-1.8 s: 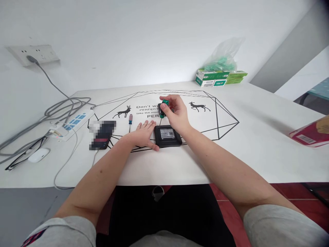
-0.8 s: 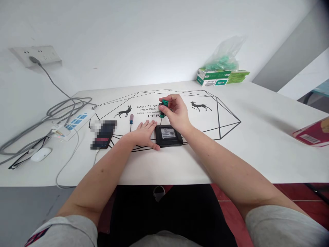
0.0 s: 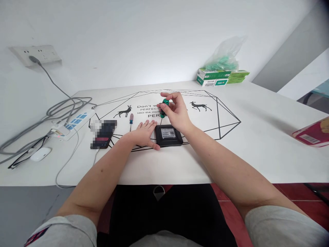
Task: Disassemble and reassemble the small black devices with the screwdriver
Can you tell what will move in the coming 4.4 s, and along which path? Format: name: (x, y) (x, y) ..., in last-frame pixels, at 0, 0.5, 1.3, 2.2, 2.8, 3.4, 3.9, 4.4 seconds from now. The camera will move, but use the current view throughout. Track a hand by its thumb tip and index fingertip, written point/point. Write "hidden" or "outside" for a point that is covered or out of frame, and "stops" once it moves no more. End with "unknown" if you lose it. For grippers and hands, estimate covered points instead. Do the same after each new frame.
green and black screwdriver: (164, 110) (162, 110) (163, 110) (162, 112) (162, 111) (166, 108) (160, 114) (159, 117)
right hand: (161, 104)/(165, 101) (164, 103)/(161, 99) (163, 102)/(163, 100) (160, 106)/(163, 102) (157, 109)/(160, 101) (163, 107)/(164, 94) (157, 116)/(157, 103) (158, 112)/(154, 105)

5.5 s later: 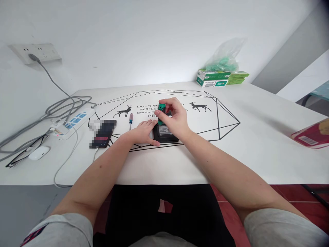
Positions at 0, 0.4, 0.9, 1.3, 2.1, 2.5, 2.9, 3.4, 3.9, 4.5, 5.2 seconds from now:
right hand: (156, 110)/(158, 103) (159, 107)/(164, 105) (163, 106)/(158, 105) (161, 105)/(163, 105) (167, 103)/(160, 104) (158, 108)/(164, 105) (160, 107)/(159, 106) (163, 106)/(162, 105) (158, 109)/(161, 106) (160, 108)/(162, 106) (164, 107)/(158, 106)

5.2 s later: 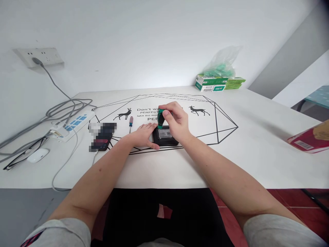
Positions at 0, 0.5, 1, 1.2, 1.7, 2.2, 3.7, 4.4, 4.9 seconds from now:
right hand: (163, 111)/(158, 110) (157, 114)/(164, 111) (163, 112)/(156, 111) (162, 111)/(160, 109) (155, 116)/(161, 112) (163, 111)/(160, 111) (162, 114)/(159, 112) (158, 115)/(158, 113) (160, 115)/(162, 113)

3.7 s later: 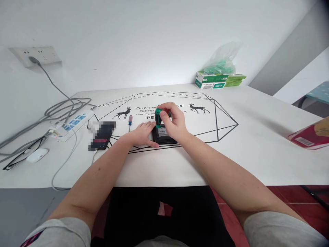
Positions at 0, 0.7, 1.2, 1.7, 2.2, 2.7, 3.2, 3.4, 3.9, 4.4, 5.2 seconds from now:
right hand: (161, 112)/(158, 111) (157, 113)/(157, 111) (159, 113)/(161, 111) (158, 114)/(156, 113) (160, 112)/(157, 111) (154, 116)/(155, 113) (153, 117)/(154, 112) (159, 113)/(153, 111) (152, 115)/(161, 109) (176, 113)/(178, 112) (160, 122)/(166, 122)

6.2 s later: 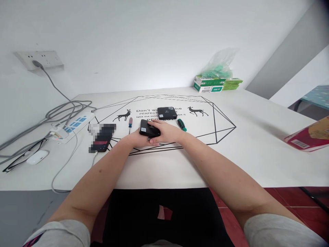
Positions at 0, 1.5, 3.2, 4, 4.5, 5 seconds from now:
green and black screwdriver: (181, 124) (181, 124) (195, 130) (171, 109) (169, 113) (169, 113)
small black square device: (150, 129) (149, 115) stops
small black square device: (167, 113) (167, 112) (165, 131) (165, 135) stops
left hand: (159, 145)/(160, 136) (157, 131)/(156, 126) (168, 144)/(163, 121) (167, 146)/(164, 125) stops
right hand: (150, 142)/(147, 123) (158, 120)/(158, 114) (183, 124)/(189, 119) (168, 111)/(171, 100) (168, 107)/(168, 104) (169, 106)/(168, 105)

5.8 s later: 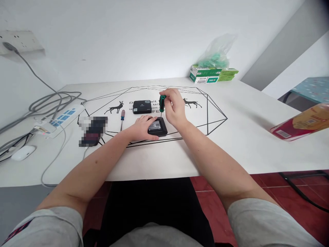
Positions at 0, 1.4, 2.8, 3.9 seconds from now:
left hand: (159, 139)/(158, 118) (159, 139)/(158, 118) (150, 117)/(150, 117) (139, 120)/(143, 123)
right hand: (168, 97)/(158, 96) (159, 102)/(160, 91) (166, 96)/(162, 93) (158, 102)/(165, 93)

